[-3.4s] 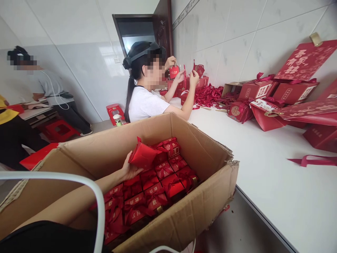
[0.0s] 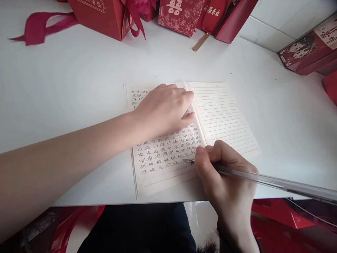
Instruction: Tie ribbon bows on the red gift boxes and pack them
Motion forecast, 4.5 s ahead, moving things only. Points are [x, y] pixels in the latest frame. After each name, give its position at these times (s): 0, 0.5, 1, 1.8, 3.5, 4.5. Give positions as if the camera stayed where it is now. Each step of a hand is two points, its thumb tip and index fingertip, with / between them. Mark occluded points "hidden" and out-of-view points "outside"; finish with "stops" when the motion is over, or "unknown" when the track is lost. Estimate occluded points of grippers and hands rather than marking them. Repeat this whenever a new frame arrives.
clear pen with black grip: [261, 179] [254, 178] [252, 177] [252, 177] [252, 174] hidden
left hand: [191, 113]/[184, 114] [191, 113]/[183, 114] [191, 113]/[183, 114] [191, 114]/[185, 114] [190, 111]/[184, 112] [179, 114]/[171, 117]

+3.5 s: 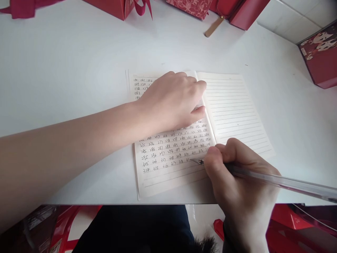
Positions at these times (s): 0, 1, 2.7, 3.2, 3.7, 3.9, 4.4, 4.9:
clear pen with black grip: [271, 180] hidden hidden hidden [221, 123] [225, 127] [261, 147] hidden
red gift box with white wedding couple picture: outside outside outside outside outside [103, 108] [98, 95] [103, 92]
left hand: [199, 105]/[192, 106] [187, 107]/[178, 111] unknown

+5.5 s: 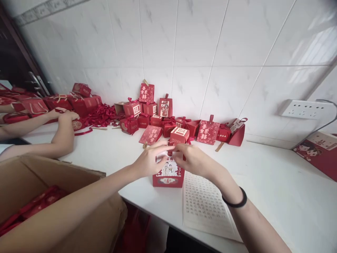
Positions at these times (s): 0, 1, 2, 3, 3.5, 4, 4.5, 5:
right hand: [178, 154]/[177, 156] [176, 153]/[180, 162] [178, 153]/[183, 161] [168, 156]/[175, 162] [173, 152]/[173, 159] [175, 152]/[173, 153] [176, 152]/[175, 157] [177, 154]/[177, 159]

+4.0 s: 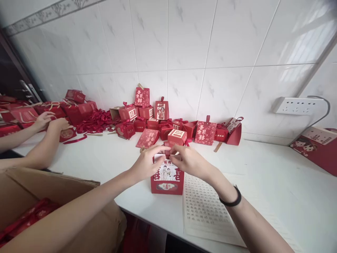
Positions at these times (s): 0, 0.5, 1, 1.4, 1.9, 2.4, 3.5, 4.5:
right hand: [173, 159]/[171, 160] [174, 159]/[174, 164] [175, 160]/[175, 166] [174, 160]/[174, 165] [175, 159]/[176, 167] [175, 161]/[172, 162] [174, 160]/[177, 166] [174, 160]/[178, 165]

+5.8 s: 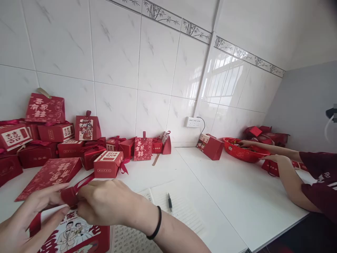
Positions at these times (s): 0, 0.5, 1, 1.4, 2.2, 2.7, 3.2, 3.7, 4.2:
red gift box with white wedding couple picture: [74, 232] [75, 242] [72, 244] [71, 246] [70, 246] [74, 246] [71, 249] [73, 249] [71, 252]
right hand: [75, 208]/[83, 205] [89, 204]/[86, 214] [89, 205]/[89, 213] [89, 206]/[87, 214] [74, 202]/[76, 208] [78, 196]/[78, 204] [77, 197]/[80, 206] [94, 204]/[92, 212] [93, 204]/[91, 213]

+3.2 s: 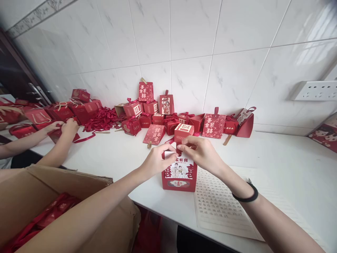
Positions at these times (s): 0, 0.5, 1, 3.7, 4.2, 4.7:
red gift box with white wedding couple picture: [179, 173] [179, 174] [179, 174] outside outside hidden
left hand: [176, 155]/[175, 156] [175, 153]/[175, 156] [174, 154]/[174, 157] outside outside unknown
right hand: [179, 145]/[181, 151] [187, 153]/[187, 158] [187, 153]/[187, 159] unknown

